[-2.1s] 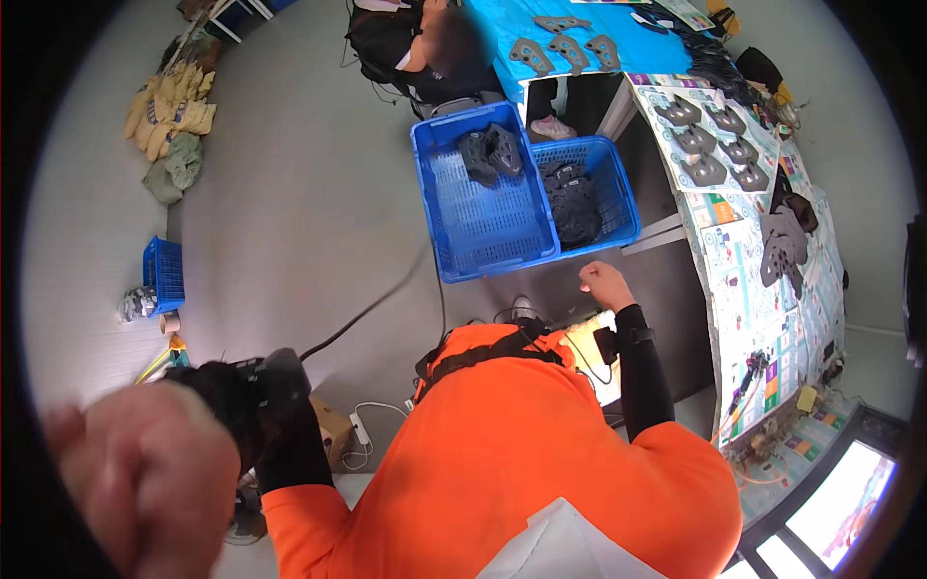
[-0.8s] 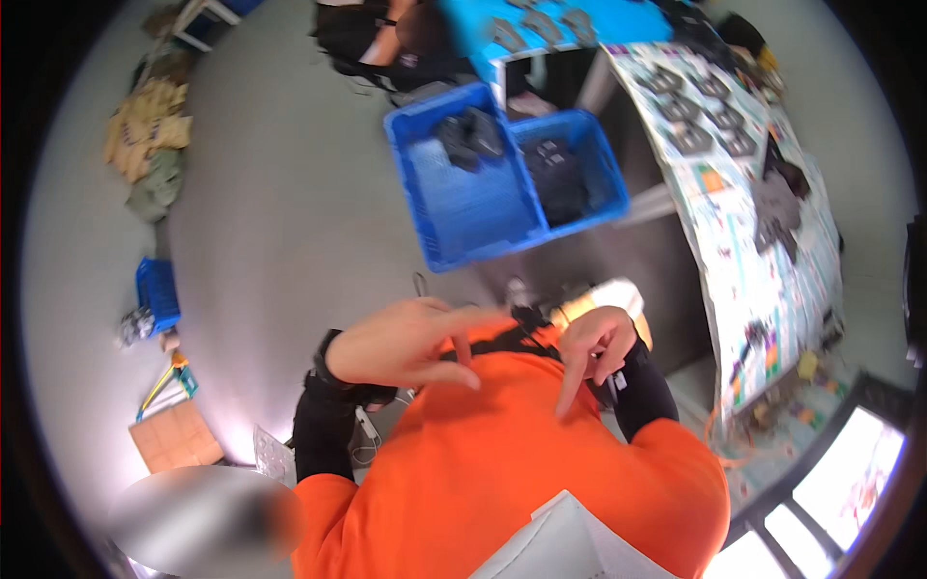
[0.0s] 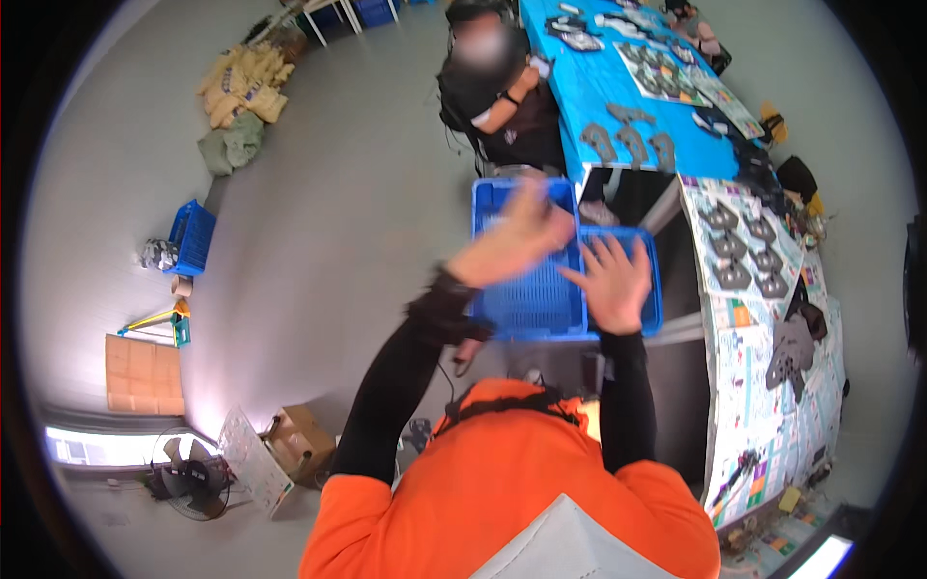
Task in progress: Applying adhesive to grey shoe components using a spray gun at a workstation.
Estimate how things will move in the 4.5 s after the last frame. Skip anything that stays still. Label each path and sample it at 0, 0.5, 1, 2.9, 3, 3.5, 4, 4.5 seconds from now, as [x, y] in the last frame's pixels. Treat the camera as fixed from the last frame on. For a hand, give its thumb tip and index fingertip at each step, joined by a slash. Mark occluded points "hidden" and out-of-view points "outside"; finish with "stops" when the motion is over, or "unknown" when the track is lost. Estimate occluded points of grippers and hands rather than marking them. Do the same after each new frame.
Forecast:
left hand: [516, 235]/[507, 178] [489, 353]/[488, 332] [460, 368]/[459, 353] [385, 368]/[387, 374] [381, 366]/[383, 372] [368, 399]/[373, 406] [336, 351]/[338, 355] [335, 324]/[336, 329]
right hand: [634, 251]/[604, 239] [636, 334]/[607, 294] [638, 384]/[587, 344] [566, 389]/[564, 395] [564, 395]/[563, 400] [554, 406]/[552, 409] [510, 365]/[512, 376] [517, 344]/[515, 348]

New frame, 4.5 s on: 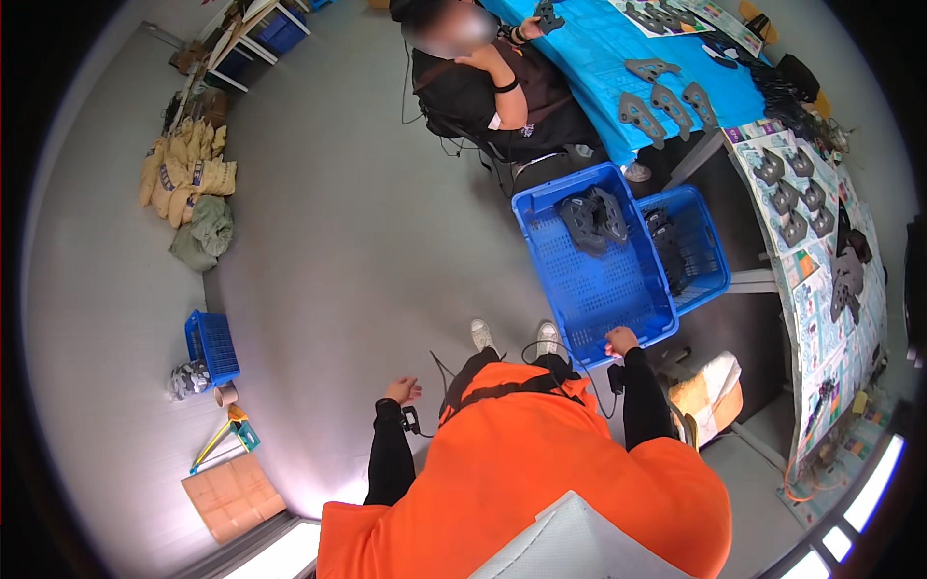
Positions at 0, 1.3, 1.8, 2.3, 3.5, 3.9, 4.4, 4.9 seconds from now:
right hand: [603, 333]/[601, 337] [588, 340]/[587, 345] stops

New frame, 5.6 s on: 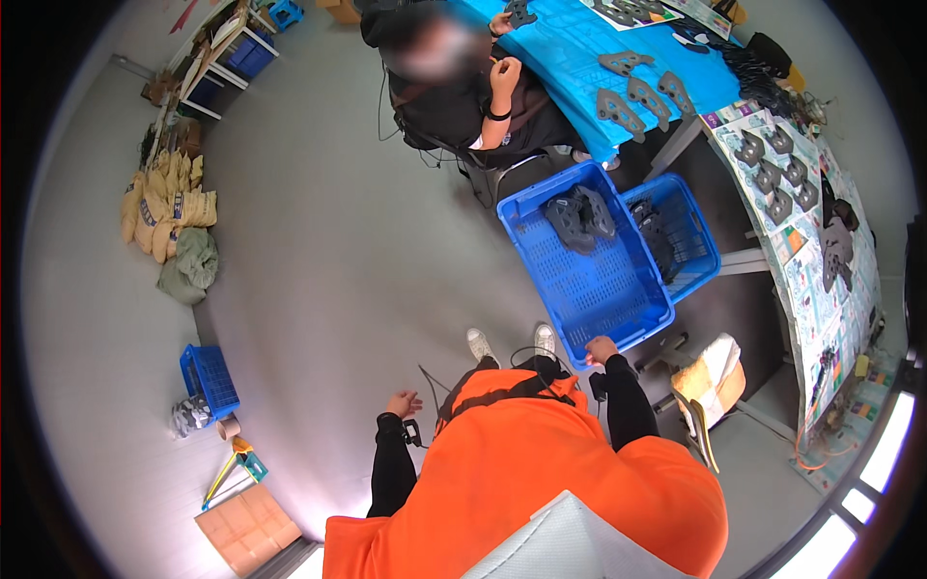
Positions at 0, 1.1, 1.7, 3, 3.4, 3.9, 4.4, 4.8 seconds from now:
left hand: [415, 390]/[416, 392] [414, 389]/[416, 392] [417, 390]/[419, 392] [419, 389]/[422, 391] [420, 390]/[422, 393] [421, 390]/[424, 393] [423, 396]/[427, 400] [429, 412]/[434, 410]
right hand: [585, 344]/[584, 353] [584, 344]/[581, 347] [584, 341]/[582, 347] [584, 339]/[582, 345] [585, 338]/[585, 348] [586, 340]/[583, 345] [580, 335]/[580, 345] [586, 320]/[584, 328]

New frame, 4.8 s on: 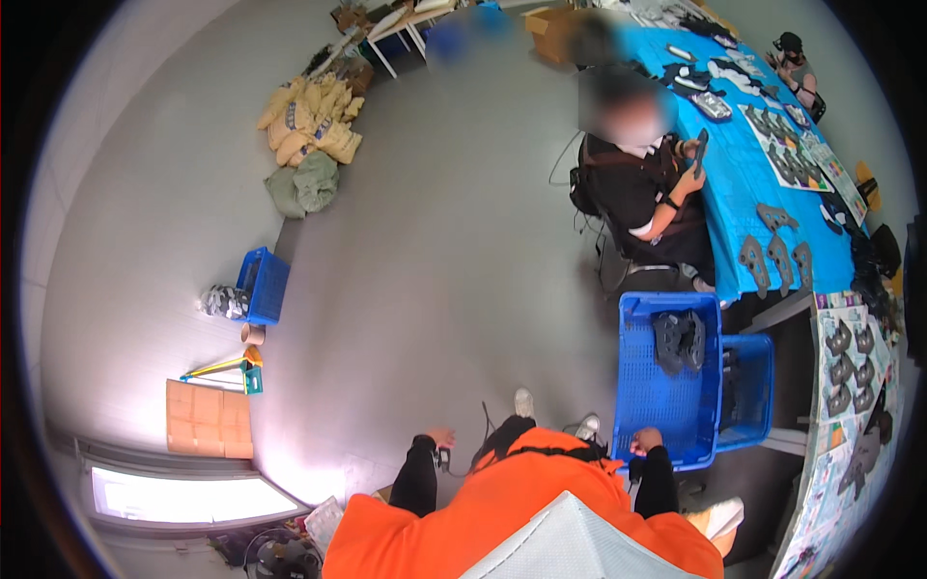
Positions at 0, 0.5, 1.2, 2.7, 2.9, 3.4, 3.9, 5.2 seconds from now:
left hand: [453, 431]/[457, 433] [457, 388]/[458, 393] [439, 364]/[443, 370] [439, 187]/[442, 187] [431, 173]/[433, 177] [448, 113]/[447, 117] [456, 95]/[456, 100] [498, 37]/[501, 39]
right hand: [634, 432]/[628, 438] [622, 437]/[618, 441] [607, 373]/[604, 380] [569, 166]/[569, 171] [550, 109]/[552, 113] [561, 117]/[560, 121] [551, 85]/[553, 86] [570, 34]/[569, 36]

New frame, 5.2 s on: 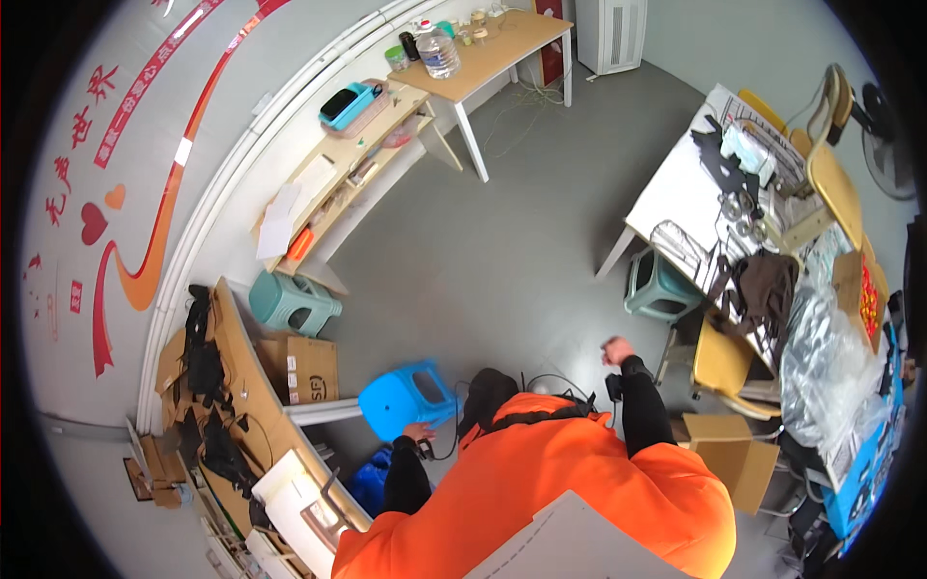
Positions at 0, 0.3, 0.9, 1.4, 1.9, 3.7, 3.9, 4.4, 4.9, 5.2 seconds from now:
clear cup: hidden [482, 39] [482, 39] [482, 39] hidden [571, 32] [545, 43] [538, 41] hidden hidden
left hand: [439, 437]/[447, 433] [432, 360]/[431, 361] [503, 147]/[495, 144] [486, 78]/[467, 67] [491, 85]/[473, 78] [581, 36]/[573, 43] [578, 35]/[569, 41] [575, 37]/[566, 44] [574, 42]/[565, 49] [575, 44]/[566, 53]
right hand: [601, 350]/[602, 355] [599, 283]/[600, 286] [631, 245]/[629, 250] [634, 112]/[634, 117] [595, 65]/[596, 67] [574, 45]/[568, 36] [546, 51]/[543, 42] [536, 48]/[539, 38] [541, 18]/[549, 23] [542, 15]/[550, 20]

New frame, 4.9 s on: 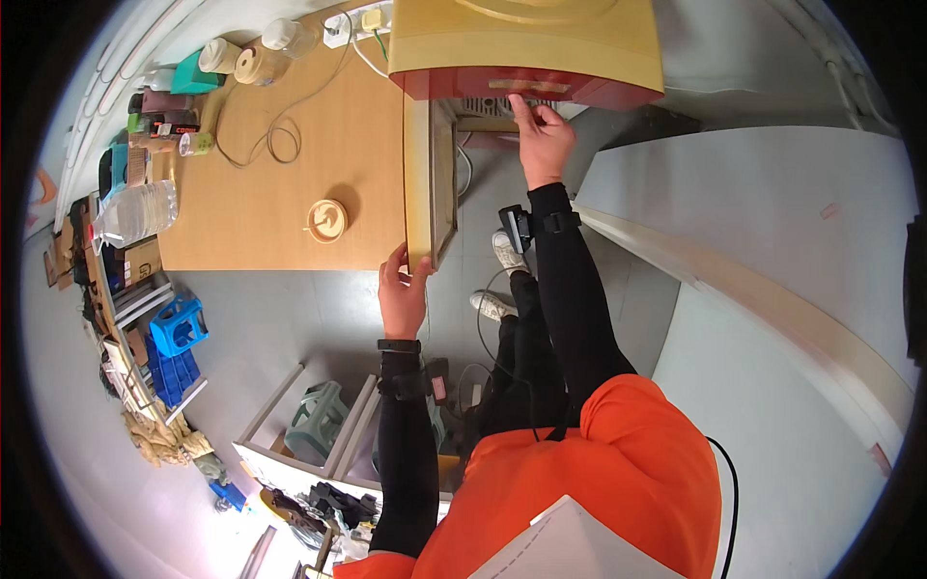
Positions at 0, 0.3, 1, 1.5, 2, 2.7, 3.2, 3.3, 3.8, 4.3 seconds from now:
left hand: [426, 258]/[405, 243] [434, 253]/[413, 238] [475, 351]/[471, 351] [577, 388]/[572, 382] [553, 394]/[554, 389] [564, 436]/[567, 433] [553, 443]/[554, 439] [554, 441]/[555, 437] [547, 439]/[548, 435] [555, 458]/[554, 459]
right hand: [511, 99]/[524, 122] [521, 96]/[528, 123] [582, 217]/[588, 218] [458, 299]/[458, 286] [596, 214]/[605, 213] [485, 346]/[499, 343] [597, 371]/[591, 359] [600, 372]/[593, 358] [545, 385]/[540, 355] outside

